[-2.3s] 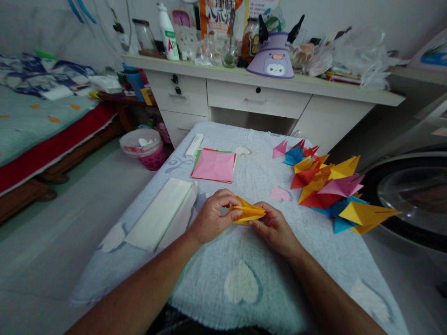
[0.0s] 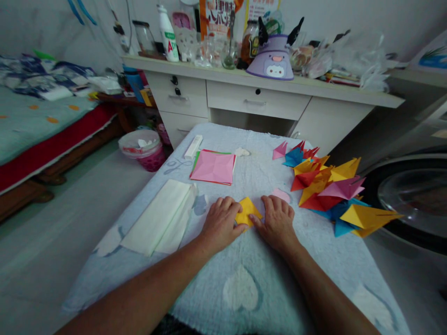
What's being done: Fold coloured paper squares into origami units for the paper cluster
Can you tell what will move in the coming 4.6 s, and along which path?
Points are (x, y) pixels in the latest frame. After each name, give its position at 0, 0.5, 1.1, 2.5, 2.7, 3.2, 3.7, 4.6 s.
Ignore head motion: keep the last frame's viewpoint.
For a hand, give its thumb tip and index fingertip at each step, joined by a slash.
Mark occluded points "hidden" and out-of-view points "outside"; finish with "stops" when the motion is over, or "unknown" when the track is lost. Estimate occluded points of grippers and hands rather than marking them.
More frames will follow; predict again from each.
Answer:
left hand: (245, 226)/(241, 214) (245, 226)/(240, 212) (245, 225)/(238, 211) (242, 223)/(236, 207) (242, 223)/(236, 205) (242, 224)/(235, 206) (242, 224)/(234, 207) (242, 218)/(244, 210)
right hand: (251, 214)/(261, 199) (258, 213)/(248, 204) (251, 219)/(246, 202) (250, 212)/(262, 190) (256, 207)/(266, 188) (261, 211)/(252, 200) (253, 219)/(243, 208) (258, 213)/(254, 211)

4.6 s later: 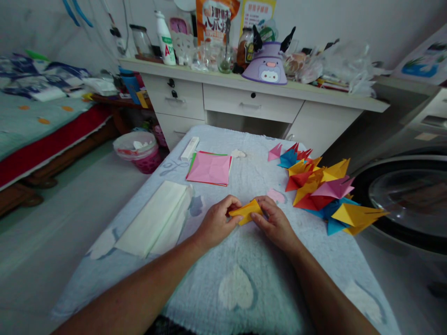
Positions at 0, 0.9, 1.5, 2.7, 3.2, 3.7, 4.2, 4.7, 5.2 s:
yellow origami paper: (245, 211) (243, 209) (245, 209) (242, 200) (240, 201) stops
left hand: (238, 218)/(239, 210) (237, 216)/(242, 202) (235, 214)/(244, 202) (236, 211)/(240, 201) (236, 213)/(241, 209) (237, 214)/(241, 208) (235, 215)/(241, 212) (235, 213)/(241, 205) (231, 214)/(241, 204)
right hand: (253, 213)/(249, 211) (250, 214)/(250, 216) (251, 213)/(250, 216) (256, 209)/(259, 204) (256, 212)/(257, 204) (257, 212)/(258, 200) (257, 215)/(254, 213) (257, 210)/(256, 206) (255, 214)/(253, 205)

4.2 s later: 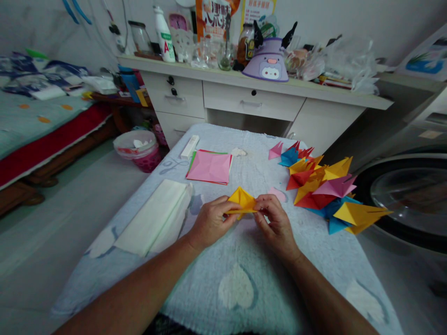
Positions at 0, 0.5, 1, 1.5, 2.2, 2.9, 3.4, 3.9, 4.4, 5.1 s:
yellow origami paper: (242, 202) (241, 200) (240, 202) (239, 206) (240, 203) (240, 203) (245, 212) (245, 213) (244, 207) (245, 207)
left hand: (235, 213)/(242, 211) (236, 212)/(242, 203) (231, 213)/(241, 203) (233, 215)/(243, 206) (240, 215)/(242, 212) (245, 214)/(246, 208) (246, 219)/(245, 219) (238, 216)/(240, 196) (237, 213)/(240, 201) (235, 211)/(244, 201)
right hand: (257, 213)/(254, 212) (258, 209)/(257, 204) (256, 212)/(253, 204) (254, 216)/(247, 207) (252, 216)/(247, 214) (249, 214)/(250, 214) (250, 214)/(254, 222) (255, 210)/(253, 217) (256, 213)/(260, 195) (255, 215)/(255, 198)

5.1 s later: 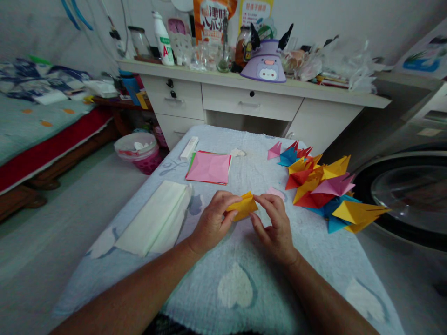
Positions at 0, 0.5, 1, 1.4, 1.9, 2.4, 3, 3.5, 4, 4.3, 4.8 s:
yellow origami paper: (244, 207) (245, 208) (245, 206) (237, 198) (236, 197) (235, 200) (238, 202) (238, 204) (238, 205) (238, 207) (235, 202)
left hand: (233, 211)/(243, 200) (234, 214)/(242, 208) (237, 216)/(246, 214) (233, 208)/(235, 205) (233, 208)/(237, 205) (232, 210)/(239, 207) (234, 214)/(238, 211) (236, 215)/(238, 209) (233, 218)/(238, 214) (235, 220)/(240, 218) (234, 215)/(235, 211)
right hand: (254, 215)/(253, 198) (253, 215)/(250, 208) (253, 217)/(250, 207) (261, 209)/(259, 207) (259, 211)/(254, 201) (255, 216)/(248, 199) (260, 212)/(249, 208) (256, 213)/(248, 211) (252, 213)/(250, 203) (249, 216)/(252, 213) (248, 220)/(243, 215)

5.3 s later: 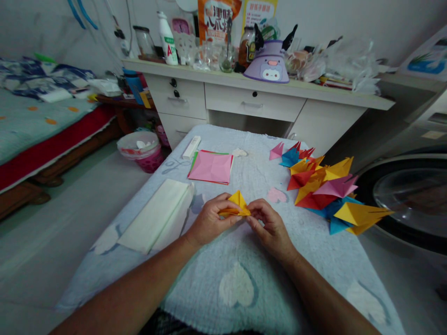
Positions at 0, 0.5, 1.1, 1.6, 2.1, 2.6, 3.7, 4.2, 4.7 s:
yellow origami paper: (237, 205) (236, 211) (244, 216) (251, 203) (245, 206) (249, 208) (249, 207) (250, 205) (243, 196)
left hand: (241, 216)/(241, 214) (239, 215)/(231, 185) (246, 219)/(243, 217) (250, 227)/(248, 213) (238, 212)/(238, 209) (242, 211)/(241, 203) (237, 212)/(244, 204) (240, 212)/(246, 210) (235, 207)/(243, 204)
right hand: (248, 218)/(246, 212) (246, 218)/(245, 221) (252, 213)/(253, 214) (256, 208)/(259, 209) (260, 209)/(265, 195) (253, 211)/(253, 215) (252, 212)/(252, 205) (253, 211)/(256, 199) (258, 209)/(262, 203)

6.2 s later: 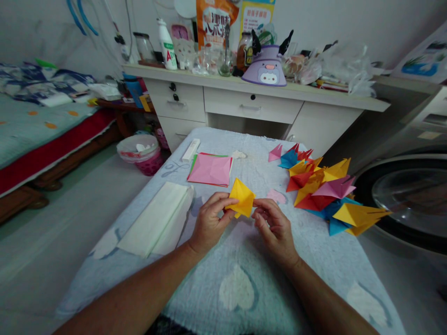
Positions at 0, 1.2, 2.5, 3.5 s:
yellow origami paper: (241, 199) (245, 206) (247, 224) (245, 213)
left hand: (233, 209)/(239, 202) (242, 218)/(244, 208) (241, 228)/(245, 226) (240, 222)/(242, 208)
right hand: (257, 215)/(253, 204) (254, 218)/(248, 213) (252, 216)/(253, 216) (255, 215)/(256, 208)

